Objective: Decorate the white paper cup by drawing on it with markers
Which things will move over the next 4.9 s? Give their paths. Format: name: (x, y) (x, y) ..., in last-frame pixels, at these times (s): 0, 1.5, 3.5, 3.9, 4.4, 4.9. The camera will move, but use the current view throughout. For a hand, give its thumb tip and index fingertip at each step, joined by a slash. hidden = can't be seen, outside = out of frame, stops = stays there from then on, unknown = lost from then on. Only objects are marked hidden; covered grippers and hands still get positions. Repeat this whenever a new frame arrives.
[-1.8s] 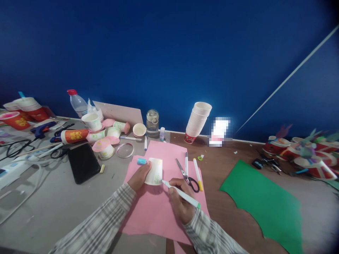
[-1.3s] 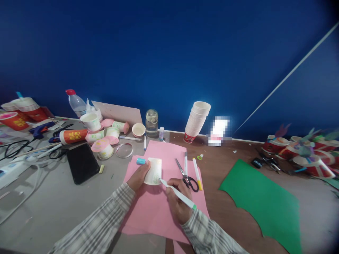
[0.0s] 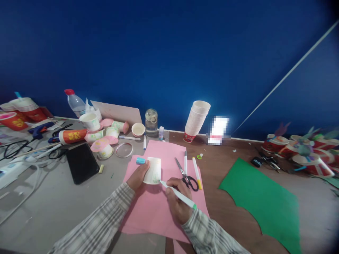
white marker with green end: (179, 195) (174, 206) (173, 204) (176, 202) (176, 201) (179, 198)
right hand: (168, 188)/(167, 187) (165, 204)/(161, 195) (164, 200)/(158, 192) (166, 195)/(161, 192) (168, 196)/(162, 191) (172, 192)/(168, 181)

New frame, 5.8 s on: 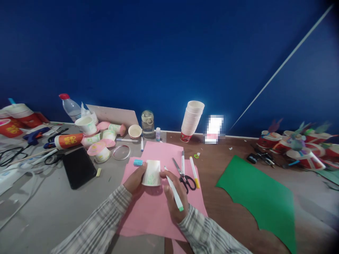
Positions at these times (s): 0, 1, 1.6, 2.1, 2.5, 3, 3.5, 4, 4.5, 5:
white marker with green end: (174, 190) (173, 198) (174, 196) (172, 198) stops
right hand: (167, 186)/(163, 173) (164, 192)/(160, 186) (166, 191)/(160, 186) (162, 193)/(158, 189) (162, 192)/(158, 188) (163, 192)/(158, 188) (163, 192)/(158, 187) (163, 192)/(159, 187) (164, 192)/(158, 188) (162, 193)/(157, 190)

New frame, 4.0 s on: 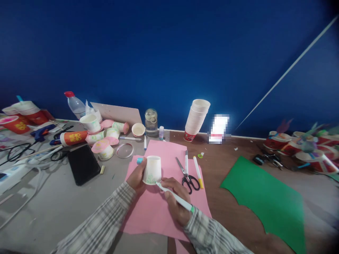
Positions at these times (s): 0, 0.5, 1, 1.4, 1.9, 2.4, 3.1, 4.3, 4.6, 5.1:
white marker with green end: (176, 196) (176, 196) (175, 197) (175, 196) (176, 196) (176, 196) (177, 195) (178, 195) (182, 191) (173, 190)
right hand: (167, 191)/(162, 186) (167, 191)/(162, 187) (165, 192)/(160, 189) (166, 189)/(161, 187) (166, 190)/(161, 189) (167, 190)/(162, 188) (169, 188)/(164, 187) (170, 188)/(164, 188) (175, 184)/(170, 176) (164, 186)/(163, 174)

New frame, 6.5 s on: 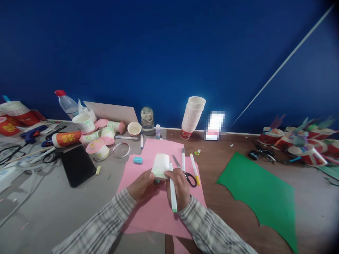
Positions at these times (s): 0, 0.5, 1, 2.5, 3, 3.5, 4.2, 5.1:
white paper cup with green drawings: (161, 167) (159, 165) (160, 165) (157, 162) stops
white marker with green end: (173, 190) (179, 188) (174, 188) (178, 189) (178, 190) (181, 190) (179, 187) (178, 187)
left hand: (153, 174)/(164, 169) (157, 176)/(161, 166) (159, 180)/(161, 168) (154, 172)/(160, 164) (152, 170)/(158, 163) (151, 170)/(157, 161) (153, 171)/(159, 164) (153, 171)/(158, 164)
right hand: (169, 177)/(163, 173) (170, 181)/(169, 172) (168, 178)/(166, 172) (172, 183)/(168, 176) (171, 185)/(167, 179) (172, 185)/(169, 178) (171, 182)/(168, 176) (170, 182)/(167, 177)

